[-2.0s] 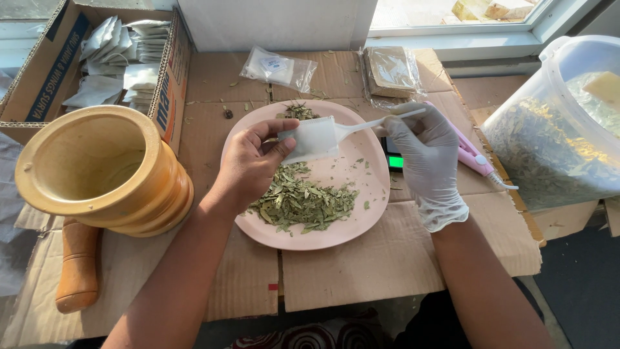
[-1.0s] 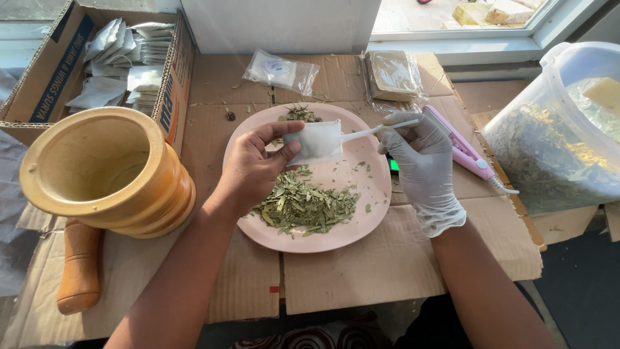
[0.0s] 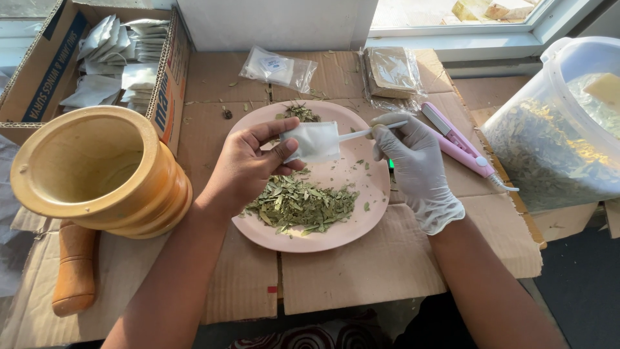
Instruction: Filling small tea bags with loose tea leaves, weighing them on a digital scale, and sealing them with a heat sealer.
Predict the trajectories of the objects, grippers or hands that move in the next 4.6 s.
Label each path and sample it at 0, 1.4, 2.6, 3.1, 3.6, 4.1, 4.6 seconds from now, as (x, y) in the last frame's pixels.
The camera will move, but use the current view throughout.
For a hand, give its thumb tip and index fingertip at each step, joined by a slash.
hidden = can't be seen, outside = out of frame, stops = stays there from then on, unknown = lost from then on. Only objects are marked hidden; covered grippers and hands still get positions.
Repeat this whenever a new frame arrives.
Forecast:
white tea bag: (312, 142) (299, 131) (298, 125) (336, 143) (326, 135) (329, 123) (392, 113)
white plastic spoon: (353, 136) (371, 121) (325, 174) stops
left hand: (295, 143)/(294, 123) (282, 133)/(281, 111) (296, 134)/(288, 112) (316, 154)/(314, 139) (306, 145)/(297, 120) (308, 142)/(311, 124) (376, 122)/(380, 116)
right hand: (372, 125)/(374, 121) (401, 111)/(403, 108) (338, 165)/(340, 149) (343, 148)/(350, 147) (341, 147)/(347, 128) (351, 146)/(340, 129) (400, 123)/(401, 110)

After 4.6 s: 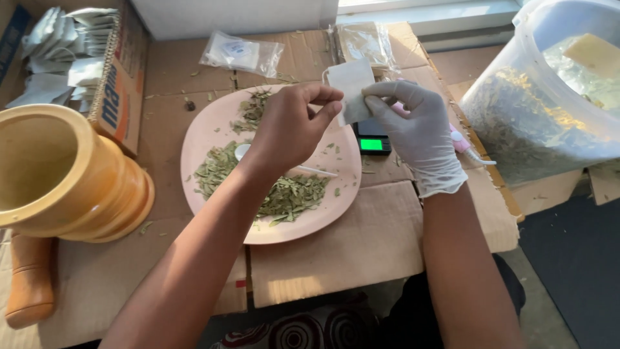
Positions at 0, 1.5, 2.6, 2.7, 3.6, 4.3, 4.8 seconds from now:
white tea bag: (353, 91) (376, 110) (373, 111) (373, 111) (362, 91) (356, 98) (356, 94)
pink heat sealer: (455, 138) (455, 138) (455, 138) (455, 138) (455, 138) (432, 71) (385, 82)
left hand: (337, 103)/(342, 96) (351, 119)/(350, 105) (351, 121)/(350, 105) (350, 120)/(351, 105) (364, 97)/(355, 94) (350, 91)/(352, 97) (342, 87)/(354, 88)
right hand: (363, 101)/(363, 88) (393, 94)/(392, 81) (383, 102)/(384, 92) (383, 102)/(384, 93) (363, 102)/(374, 75) (427, 86)/(443, 60) (369, 104)/(392, 54)

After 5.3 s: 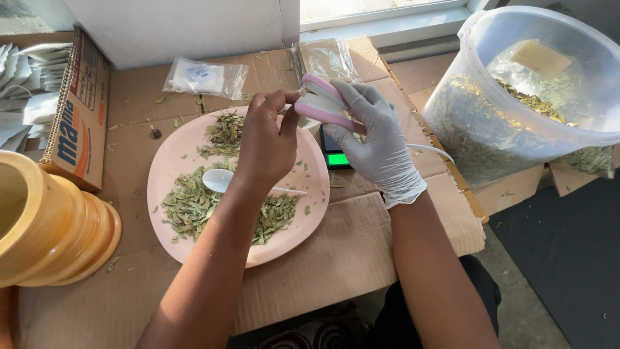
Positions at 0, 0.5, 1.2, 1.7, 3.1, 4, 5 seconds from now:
white tea bag: (312, 111) (308, 118) (308, 120) (308, 120) (307, 128) (309, 128) (314, 118)
left hand: (295, 107)/(306, 102) (296, 108)/(307, 102) (296, 108)/(307, 104) (296, 107)/(306, 103) (326, 113)/(319, 96) (310, 110)/(297, 71) (322, 112)/(306, 78)
right hand: (324, 125)/(337, 79) (321, 123)/(327, 87) (322, 123)/(325, 90) (322, 123)/(325, 90) (325, 121)/(317, 108) (320, 110)/(314, 102) (333, 101)/(325, 101)

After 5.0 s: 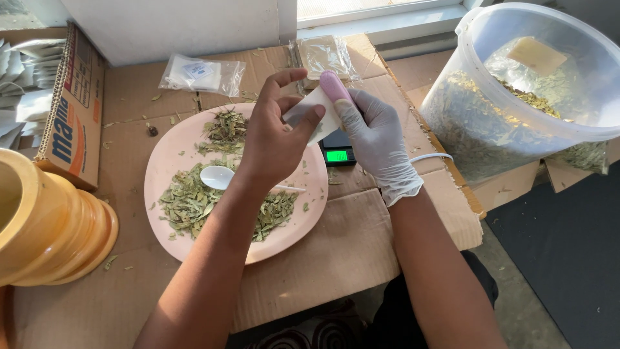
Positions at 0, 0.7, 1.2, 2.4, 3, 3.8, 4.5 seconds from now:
white tea bag: (313, 114) (312, 111) (314, 115) (322, 102) (314, 115) stops
pink heat sealer: (338, 94) (337, 94) (341, 92) (352, 80) (334, 92) stops
left hand: (321, 108)/(305, 74) (313, 110)/(294, 74) (316, 116)/(301, 79) (312, 109)/(296, 76) (310, 99)/(308, 98) (312, 105)/(306, 109) (313, 105)/(310, 110)
right hand: (332, 97)/(323, 97) (337, 94)/(327, 99) (340, 95)/(331, 97) (353, 85)/(340, 90) (334, 99)/(326, 99) (322, 96)/(319, 91) (326, 100)/(320, 99)

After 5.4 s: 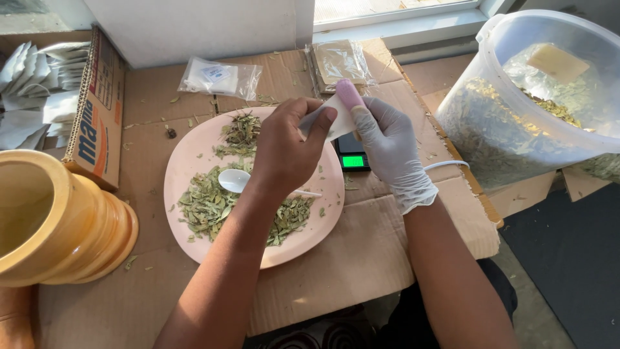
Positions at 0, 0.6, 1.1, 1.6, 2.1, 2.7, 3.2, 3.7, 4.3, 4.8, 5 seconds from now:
left hand: (334, 111)/(330, 115) (329, 107)/(325, 112) (333, 111)/(328, 106) (328, 111)/(325, 111) (331, 111)/(329, 110) (334, 111)/(329, 110) (331, 110)/(328, 109) (329, 110)/(325, 108) (329, 111)/(326, 110) (329, 110)/(326, 100) (328, 110)/(327, 93)
right hand: (356, 103)/(343, 109) (348, 104)/(333, 112) (338, 104)/(330, 100) (334, 106)/(330, 99) (333, 106)/(330, 99) (339, 104)/(330, 101) (340, 102)/(329, 99) (338, 102)/(329, 101) (347, 105)/(334, 111) (355, 105)/(341, 112) (353, 102)/(339, 113)

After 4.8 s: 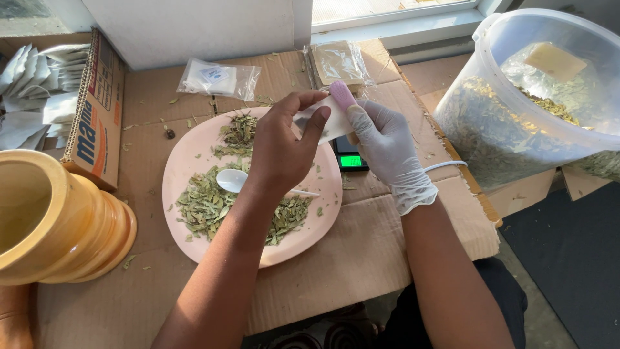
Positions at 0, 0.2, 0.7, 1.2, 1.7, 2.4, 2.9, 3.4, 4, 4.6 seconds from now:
white tea bag: (327, 119) (327, 120) (323, 120) (316, 116) (315, 104) (187, 71) (19, 76) (35, 99) (9, 87) (20, 107)
pink heat sealer: (345, 99) (345, 98) (342, 100) (387, 120) (419, 144) stops
left hand: (327, 109)/(325, 99) (326, 109)/(325, 92) (321, 112)/(316, 95) (303, 106)/(304, 104) (308, 98)/(309, 89) (209, 104)/(202, 62) (67, 114)/(54, 68) (65, 120)/(49, 91) (48, 101)/(48, 82) (167, 73)/(174, 90)
right hand: (354, 105)/(340, 112) (352, 101)/(338, 112) (345, 106)/(337, 114) (366, 118)/(393, 107) (330, 120)/(325, 98) (233, 92)/(236, 67) (65, 84)/(52, 60) (55, 95)/(58, 95) (44, 92)/(51, 89) (188, 72)/(165, 56)

